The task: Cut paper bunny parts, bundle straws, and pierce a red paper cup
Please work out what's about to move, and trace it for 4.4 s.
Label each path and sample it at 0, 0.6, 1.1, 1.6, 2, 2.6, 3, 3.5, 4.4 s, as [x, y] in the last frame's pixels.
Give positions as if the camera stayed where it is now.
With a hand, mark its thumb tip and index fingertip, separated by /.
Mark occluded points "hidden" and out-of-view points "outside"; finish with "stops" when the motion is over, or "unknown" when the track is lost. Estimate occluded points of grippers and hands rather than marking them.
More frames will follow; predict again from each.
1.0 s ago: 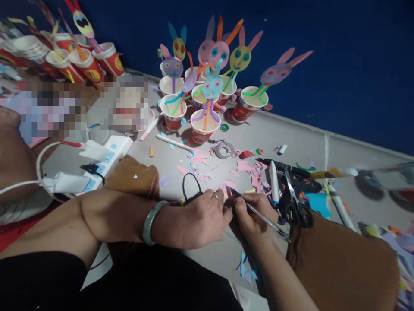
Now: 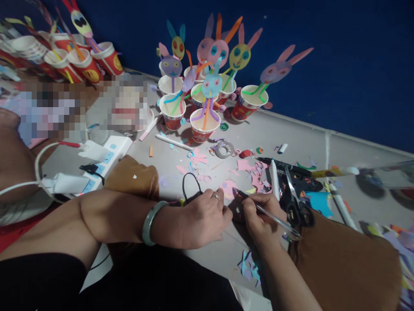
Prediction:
clear ballpoint pen with black grip: [268, 214] [267, 214] [268, 214] [270, 213] [271, 214] [274, 215] [287, 223] [286, 223] [268, 213]
right hand: [247, 197]/[248, 199] [248, 196]/[249, 199] [248, 196]/[250, 199] [250, 196]/[251, 200] [250, 196]/[252, 200] [252, 196]/[254, 201] [260, 199]/[265, 203] [260, 200]/[265, 203] [248, 197]/[252, 197]

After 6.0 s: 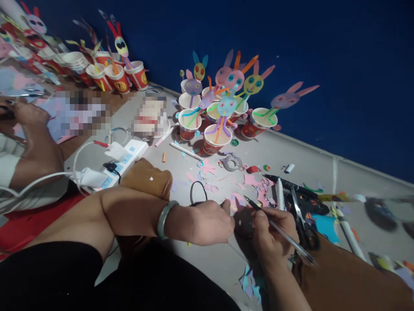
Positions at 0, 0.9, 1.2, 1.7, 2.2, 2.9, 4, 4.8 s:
clear ballpoint pen with black grip: [279, 229] [273, 233] [271, 235] [265, 229] [263, 227] [311, 239] [258, 223] [257, 221]
left hand: [228, 237]/[223, 221] [226, 235]/[222, 223] [228, 236]/[225, 222] [228, 233]/[227, 220] [216, 225]/[217, 226] [214, 221]/[216, 224] [217, 221]/[221, 220] [218, 222]/[222, 222]

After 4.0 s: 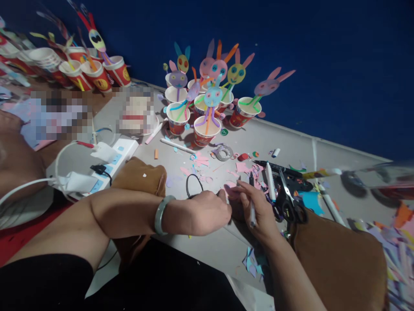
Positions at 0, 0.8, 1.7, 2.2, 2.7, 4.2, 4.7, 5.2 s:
clear ballpoint pen with black grip: [252, 206] [251, 204] [254, 205] [263, 214] [263, 217] [268, 213] stops
left hand: [214, 210]/[218, 209] [215, 211]/[219, 211] [216, 210]/[219, 210] [215, 211]/[218, 211] [215, 212]/[219, 212] [220, 213]/[233, 203] [215, 209]/[226, 206] [212, 210]/[224, 203]
right hand: [241, 195]/[235, 181] [239, 195]/[233, 187] [242, 196]/[236, 189] [245, 203]/[247, 204] [250, 203]/[243, 196] [245, 197]/[246, 194] stops

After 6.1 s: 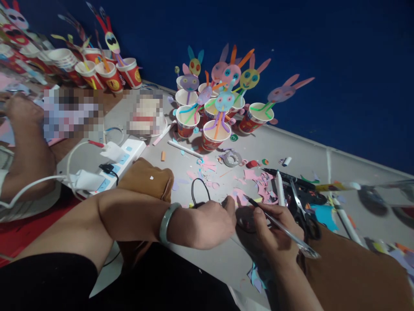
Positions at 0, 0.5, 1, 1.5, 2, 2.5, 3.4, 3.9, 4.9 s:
clear ballpoint pen with black grip: [281, 226] [282, 227] [283, 227] [276, 226] [266, 223] [269, 227] [266, 223] stops
right hand: [257, 207]/[257, 204] [256, 207]/[258, 204] [257, 207]/[257, 204] [251, 207]/[253, 207] [243, 204]/[245, 204] stops

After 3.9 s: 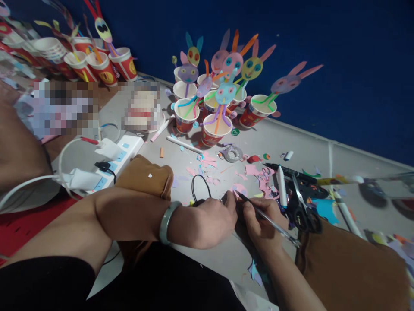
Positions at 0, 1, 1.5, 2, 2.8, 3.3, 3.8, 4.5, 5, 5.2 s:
clear ballpoint pen with black grip: [268, 219] [266, 219] [265, 218] [264, 218] [268, 219] [268, 219] [270, 220] [284, 221] [280, 219] [280, 219]
right hand: [246, 202]/[249, 202] [245, 202]/[248, 202] [244, 201]/[247, 200] [242, 201]/[246, 200] [246, 201]/[248, 200] [246, 200]/[248, 200] [246, 201]/[249, 202] [260, 202]/[263, 203] stops

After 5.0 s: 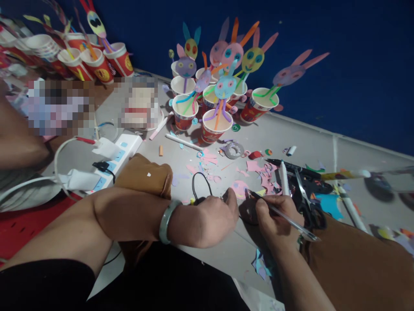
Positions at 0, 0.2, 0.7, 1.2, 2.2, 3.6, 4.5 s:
clear ballpoint pen with black grip: [283, 216] [283, 216] [286, 213] [287, 215] [274, 216] [290, 217] [288, 215]
right hand: [259, 198]/[263, 200] [260, 198]/[263, 201] [261, 197]/[265, 200] [262, 198]/[266, 201] [248, 198]/[252, 199] [264, 197]/[268, 197] [262, 199]/[265, 200]

